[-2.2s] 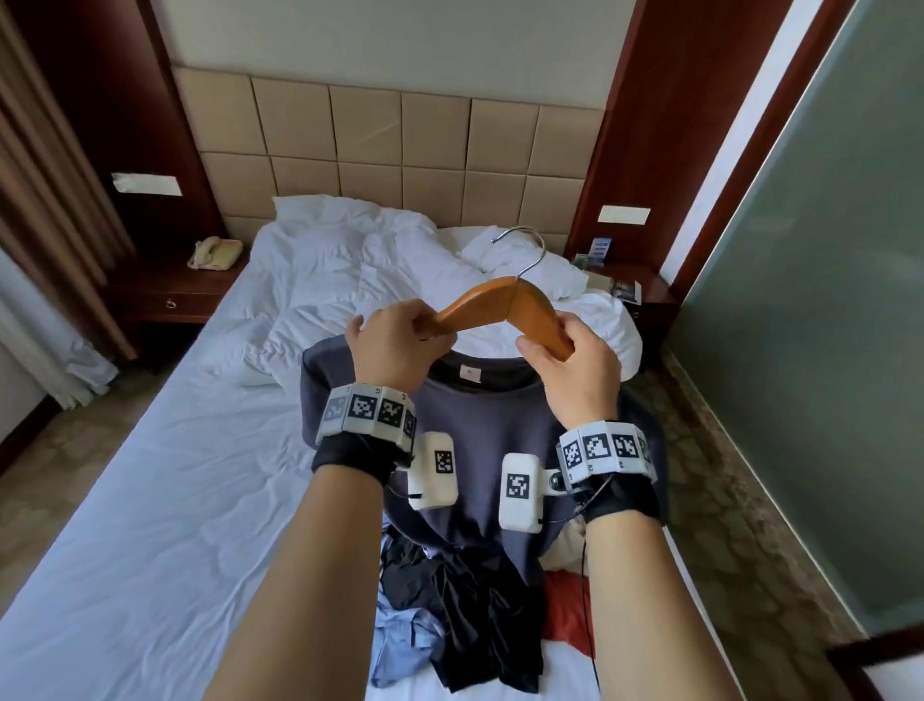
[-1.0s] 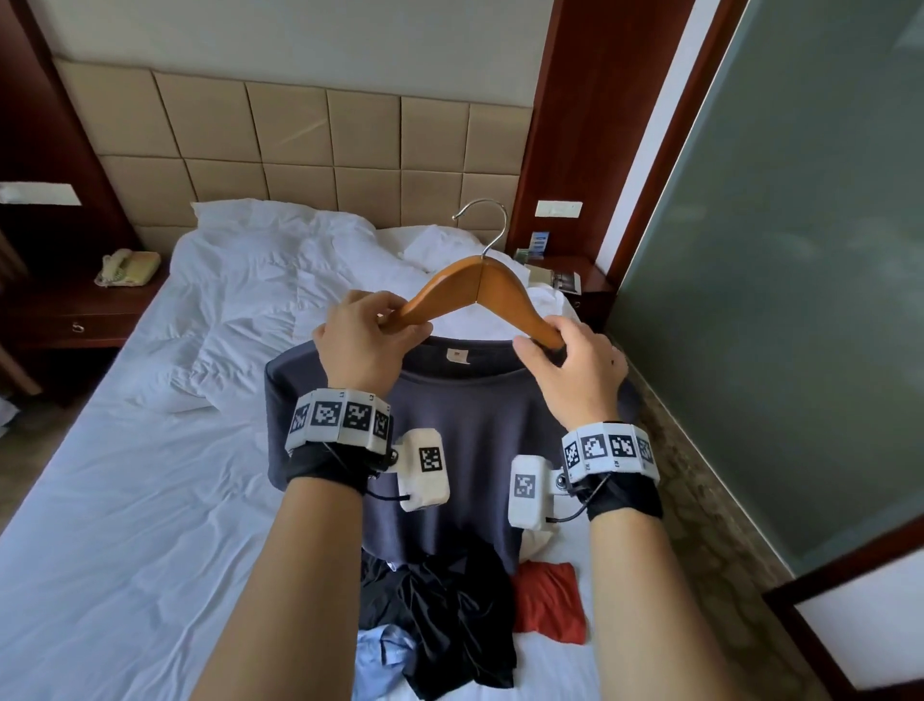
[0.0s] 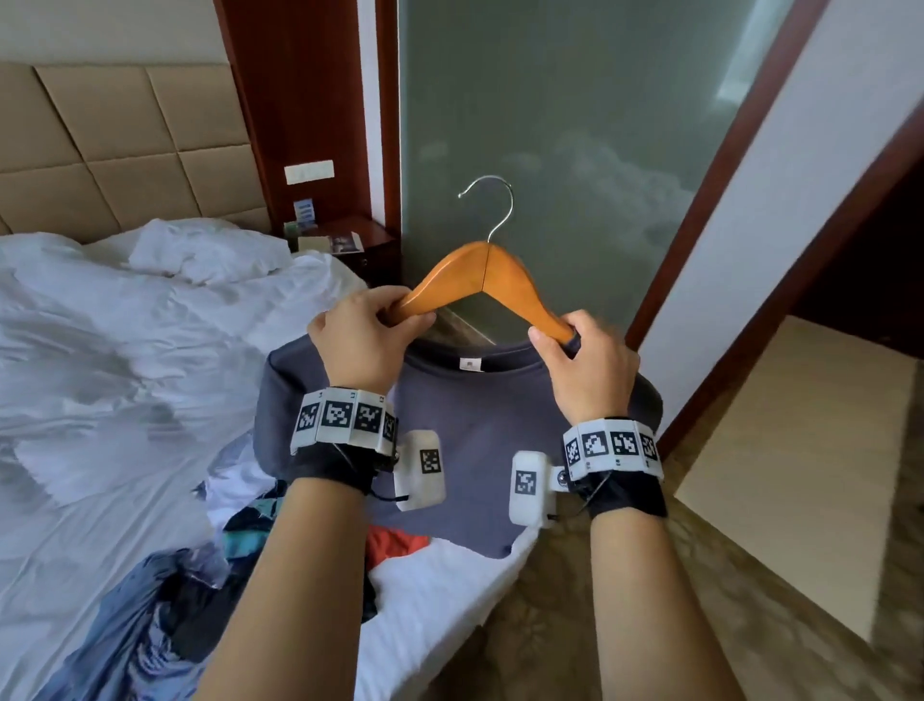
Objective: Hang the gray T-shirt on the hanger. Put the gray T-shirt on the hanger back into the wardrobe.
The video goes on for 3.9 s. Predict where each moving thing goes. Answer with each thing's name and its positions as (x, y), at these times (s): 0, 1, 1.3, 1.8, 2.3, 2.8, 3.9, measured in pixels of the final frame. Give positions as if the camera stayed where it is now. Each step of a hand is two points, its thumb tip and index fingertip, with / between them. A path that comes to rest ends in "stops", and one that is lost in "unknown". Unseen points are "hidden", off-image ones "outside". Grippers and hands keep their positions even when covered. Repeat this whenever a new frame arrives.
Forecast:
gray T-shirt: (469, 448) outside outside outside outside outside outside
wooden hanger: (485, 269) outside outside outside outside outside outside
left hand: (430, 307)/(418, 295) outside outside outside outside outside outside
right hand: (538, 324)/(552, 338) outside outside outside outside outside outside

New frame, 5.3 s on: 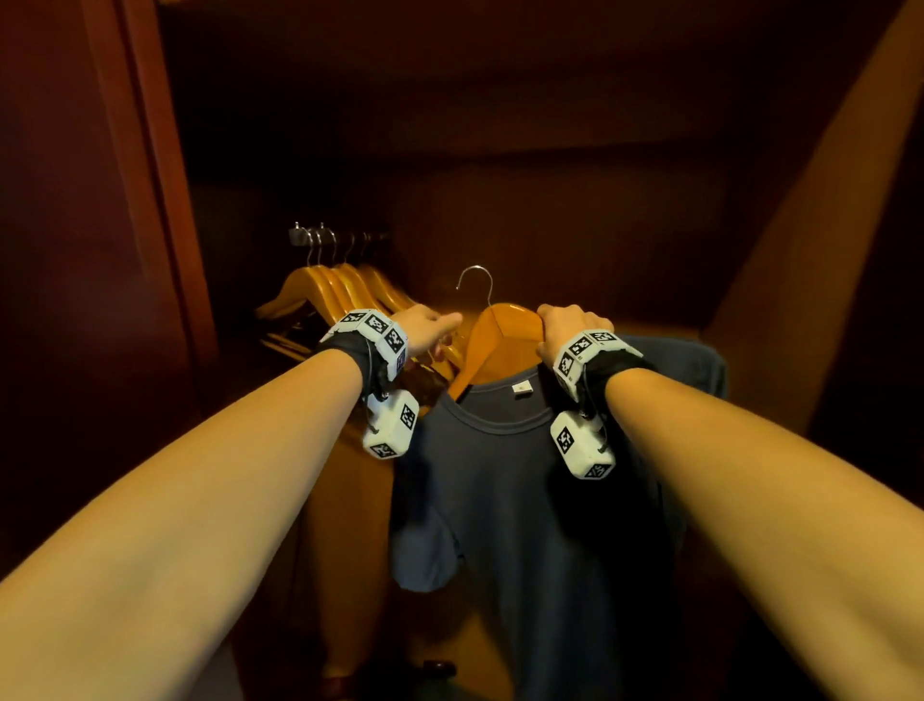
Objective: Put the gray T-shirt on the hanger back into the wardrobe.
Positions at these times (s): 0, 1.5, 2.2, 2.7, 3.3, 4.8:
gray T-shirt: (541, 520) (527, 465) (455, 450) (436, 458) (402, 465) (404, 480)
wooden hanger: (500, 330) (489, 304) (421, 267) (396, 263) (398, 278) hidden
left hand: (461, 314)/(452, 343) (461, 320)/(436, 317) (394, 285)/(379, 269) (385, 287)/(372, 269) (385, 294)/(383, 268) (371, 301)/(378, 277)
right hand: (550, 344)/(540, 324) (505, 322)/(525, 316) (438, 279)/(454, 270) (427, 297)/(420, 251) (417, 305)/(420, 295) (405, 318)/(425, 307)

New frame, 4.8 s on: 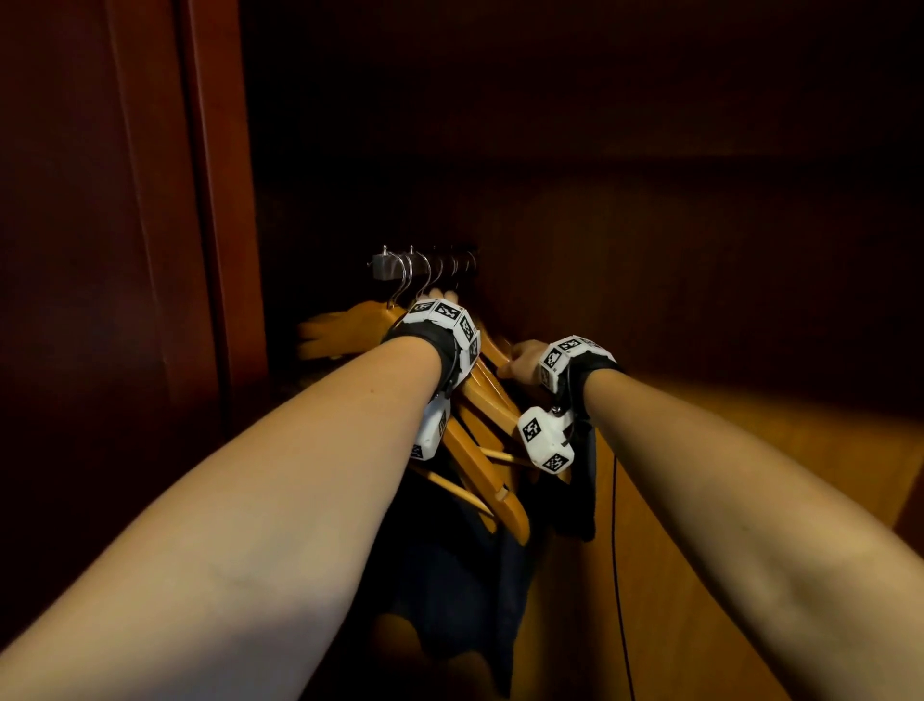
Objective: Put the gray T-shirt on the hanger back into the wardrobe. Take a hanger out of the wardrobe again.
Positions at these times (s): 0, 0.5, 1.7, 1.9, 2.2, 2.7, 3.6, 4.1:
wooden hanger: (488, 344) (494, 330) (550, 285) (579, 295) (654, 326) (809, 415) hidden hidden
left hand: (459, 352)/(465, 318) (462, 348)/(456, 318) (539, 325)/(531, 320) (568, 321)/(560, 314) (654, 301)/(596, 289) (855, 379)/(797, 369) unknown
right hand: (495, 372)/(515, 356) (510, 354)/(526, 352) (609, 332)/(625, 323) (652, 348)/(663, 330) (748, 404)/(761, 388) outside unknown

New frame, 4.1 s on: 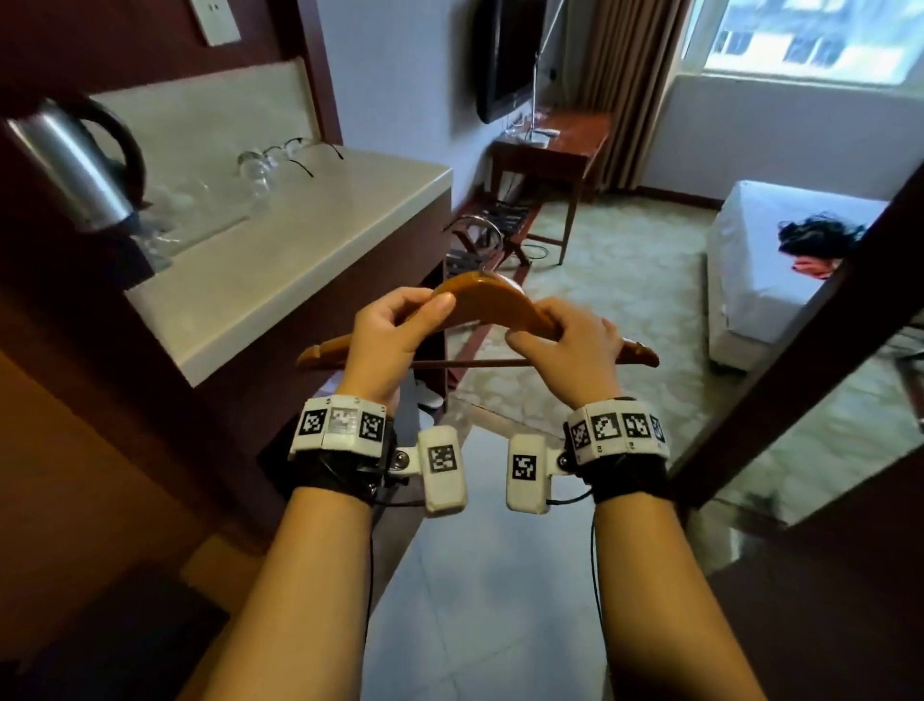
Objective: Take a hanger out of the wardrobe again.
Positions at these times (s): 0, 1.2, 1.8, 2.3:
wooden hanger: (484, 298) (690, 159) (740, 113) (765, 101)
left hand: (449, 298)/(448, 299) (683, 148)/(674, 160) (734, 103)/(726, 115) (759, 96)/(754, 103)
right hand: (510, 324)/(521, 321) (693, 164)/(700, 174) (739, 117)/(745, 125) (765, 98)/(768, 110)

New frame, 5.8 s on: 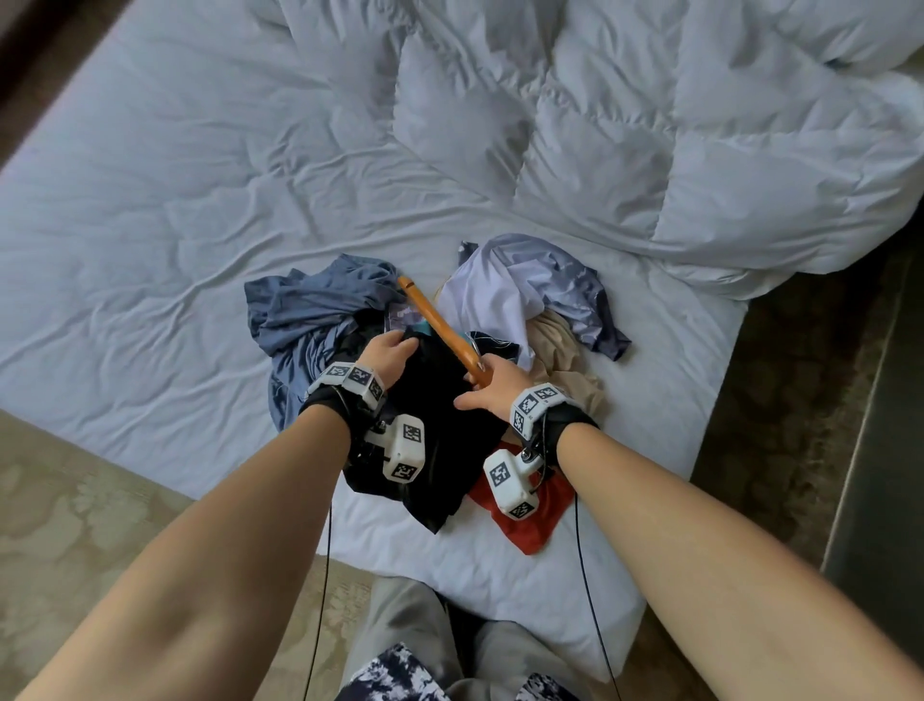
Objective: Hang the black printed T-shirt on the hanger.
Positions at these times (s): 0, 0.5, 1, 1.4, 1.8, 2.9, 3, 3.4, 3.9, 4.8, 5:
wooden hanger: (465, 354) (513, 288) (665, 213) (805, 141) outside hidden hidden hidden hidden hidden hidden
black printed T-shirt: (440, 426) (439, 403) (477, 386) (517, 346) (665, 347) outside outside outside (597, 565) (102, 395) outside
left hand: (417, 343)/(414, 354) (447, 323)/(426, 316) (443, 249)/(431, 257) (517, 39)/(528, 120) unknown
right hand: (451, 405)/(468, 385) (496, 327)/(503, 323) (615, 245)/(632, 242) (715, 217)/(731, 217) (756, 309)/(798, 243) unknown

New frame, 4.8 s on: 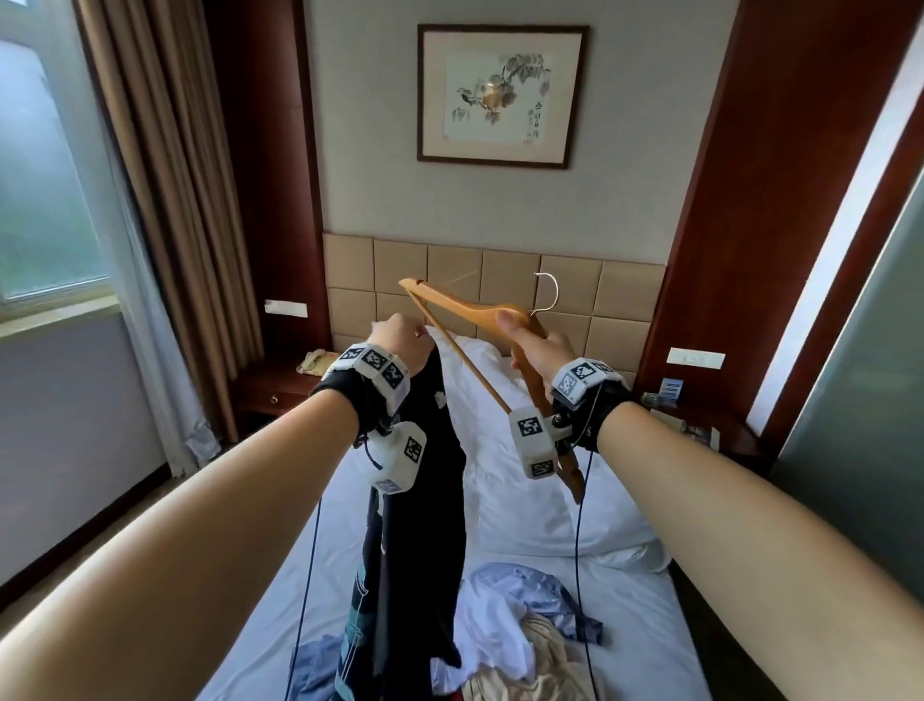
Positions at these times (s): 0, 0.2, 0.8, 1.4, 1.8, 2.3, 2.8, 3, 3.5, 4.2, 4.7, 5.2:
wooden hanger: (508, 325) (524, 320) (527, 325) (556, 333) (571, 337) (577, 331) (583, 315) (589, 304) (609, 304) (652, 329) (659, 339) (641, 342)
black printed T-shirt: (416, 520) (398, 516) (388, 487) (347, 534) (414, 523) (483, 527) (505, 511) (529, 503) (613, 490) (646, 509) (640, 517) (627, 510)
left hand: (420, 336)/(425, 343) (398, 327)/(403, 344) (333, 296)/(348, 298) (362, 287)/(370, 302) (388, 289)/(396, 309) (470, 315)/(472, 327) (517, 311)/(526, 323) (532, 297)/(543, 307) (605, 278)/(603, 298) (694, 315)/(637, 351) (702, 312)/(645, 328) (684, 323)/(635, 332)
right hand: (499, 313)/(513, 346) (532, 286)/(521, 346) (543, 295)/(533, 342) (570, 300)/(556, 344) (584, 304)/(577, 348) (588, 292)/(591, 342) (578, 323)/(585, 326) (587, 321)/(594, 318) (595, 329)/(598, 303) (650, 367)/(658, 341) (672, 345)/(668, 330) (655, 348)/(659, 337)

